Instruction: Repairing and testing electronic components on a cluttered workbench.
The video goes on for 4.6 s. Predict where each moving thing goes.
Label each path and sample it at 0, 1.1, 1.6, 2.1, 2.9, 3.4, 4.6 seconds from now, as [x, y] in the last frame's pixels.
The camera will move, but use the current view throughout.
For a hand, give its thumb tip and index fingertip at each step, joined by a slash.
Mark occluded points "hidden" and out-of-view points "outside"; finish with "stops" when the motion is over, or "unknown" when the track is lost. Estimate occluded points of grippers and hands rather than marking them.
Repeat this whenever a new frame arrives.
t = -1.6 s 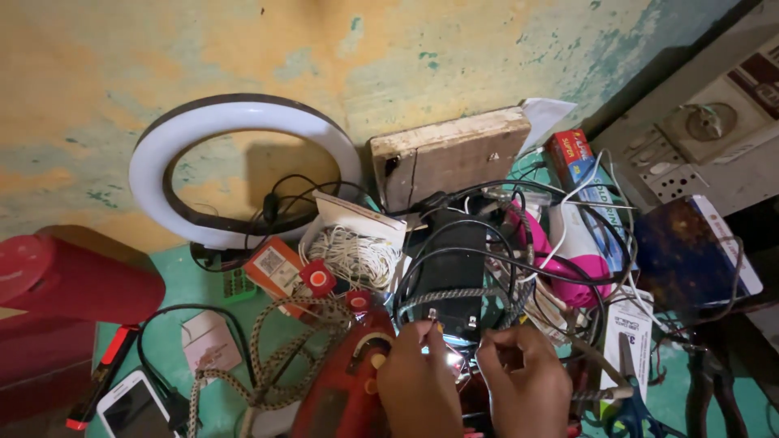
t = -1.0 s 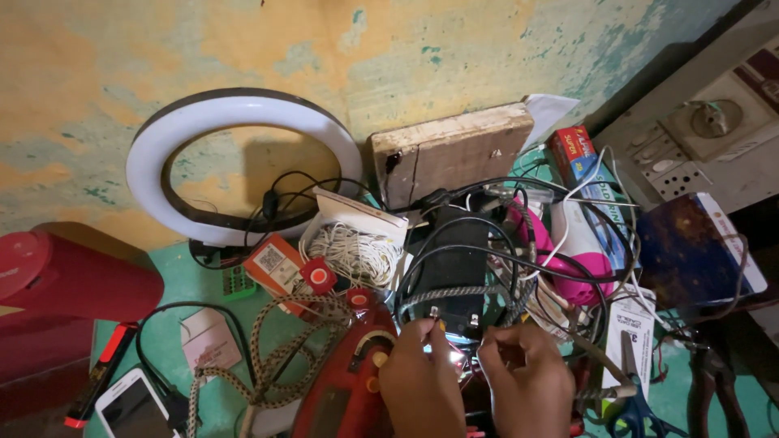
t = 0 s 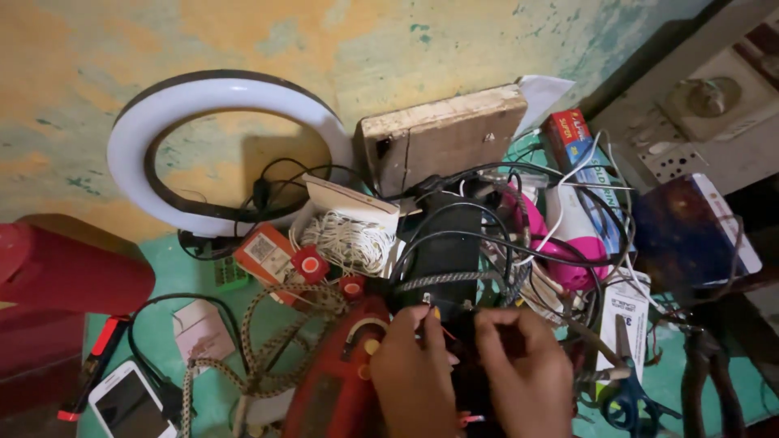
small white LED module with red wires: [452, 358] [439, 350] [456, 371] [551, 346] [494, 351] [755, 346] [671, 352]
left hand: [435, 313]/[425, 306] [417, 353]/[413, 326] [450, 370]/[443, 322] [476, 347]/[467, 325] [462, 365]/[455, 308] [426, 342]/[396, 274] [456, 372]/[452, 322]
right hand: [486, 323]/[494, 319] [533, 354]/[531, 338] [580, 355]/[567, 362] [587, 353]/[592, 337] [527, 381]/[530, 366] [778, 384]/outside [702, 407]/[738, 418]

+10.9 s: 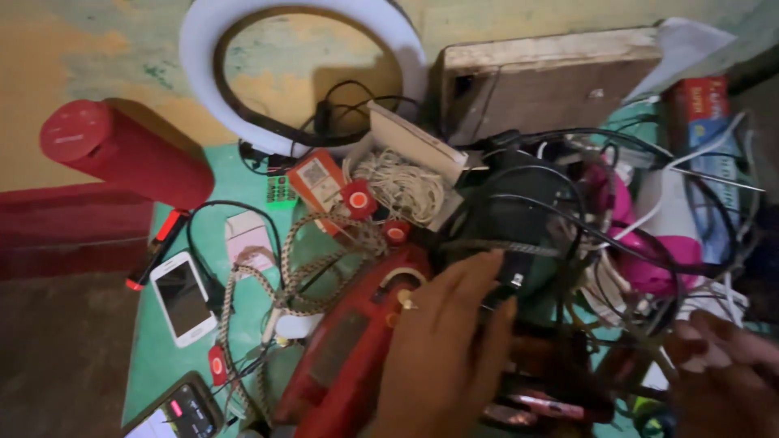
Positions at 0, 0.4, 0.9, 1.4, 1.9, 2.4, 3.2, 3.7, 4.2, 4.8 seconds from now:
red and black plastic device housing: [542, 383] [542, 383] [542, 383] [542, 383] [557, 415] [541, 402] [540, 398] [542, 397] [545, 401] [550, 399]
left hand: [508, 309]/[493, 259] [497, 316]/[492, 280] [486, 340]/[490, 302] [526, 365]/[526, 325] [576, 426]/[574, 379] outside/[592, 397] [591, 429]/[576, 402] [586, 426]/[573, 401] [592, 432]/[580, 402] [593, 426]/[579, 403]
right hand: [768, 351]/[764, 349] outside outside outside outside/[591, 427] outside outside outside outside [554, 434]/[597, 431]

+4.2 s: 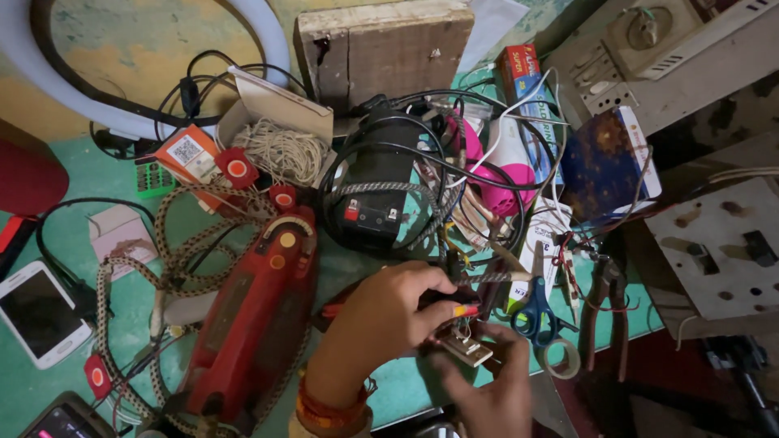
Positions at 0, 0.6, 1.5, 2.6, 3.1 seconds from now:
red and black plastic device housing: [428, 308] [431, 304] [438, 300] [442, 299] [447, 306]
small brown circuit board with white edge: [466, 348] [472, 349] [469, 343] [469, 346] [493, 344]
left hand: [456, 311]/[446, 293] [455, 305]/[445, 293] [462, 300]/[454, 290] [471, 303]/[461, 298] [473, 306]/[465, 296]
right hand: [440, 364]/[487, 330] [445, 338]/[475, 324] [428, 354]/[499, 331] [443, 367]/[490, 322] [532, 363]/[561, 342]

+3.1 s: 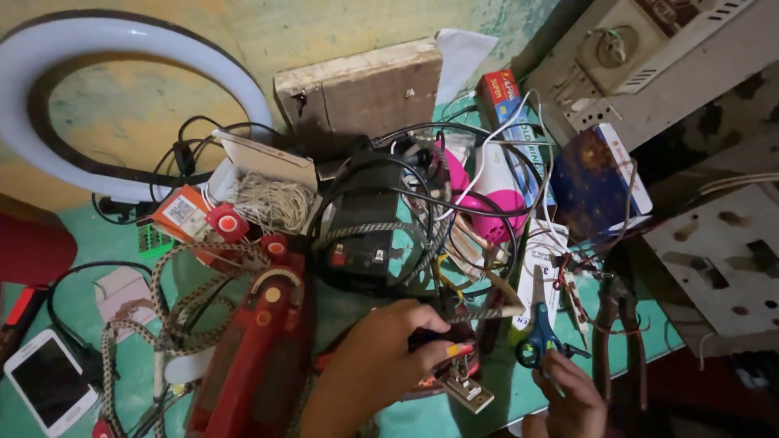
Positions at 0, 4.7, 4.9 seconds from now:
small brown circuit board with white edge: [467, 391] [464, 378] [465, 372]
right hand: [537, 396]/[566, 371] [650, 429]/[645, 387] [652, 402]/[648, 365]

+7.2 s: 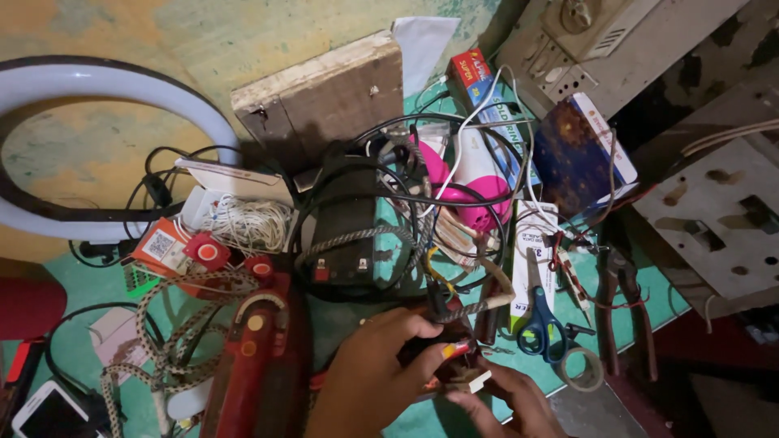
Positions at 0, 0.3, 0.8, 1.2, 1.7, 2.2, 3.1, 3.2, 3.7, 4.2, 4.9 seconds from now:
small brown circuit board with white edge: [469, 378] [465, 375] [464, 367] [458, 362] stops
left hand: [442, 349]/[432, 335] [438, 349]/[429, 336] [452, 374]/[431, 338] [448, 368]/[429, 333] [449, 367]/[428, 329] [451, 370]/[428, 334] [472, 374]/[434, 333] stops
right hand: [457, 396]/[483, 364] [454, 389]/[483, 372] [460, 382]/[480, 361] [472, 378]/[486, 352] [454, 392]/[475, 326] [454, 372]/[467, 312] [469, 366]/[462, 309] [471, 365]/[462, 309] [465, 373]/[458, 308] [463, 369]/[463, 307] [460, 375]/[458, 306]

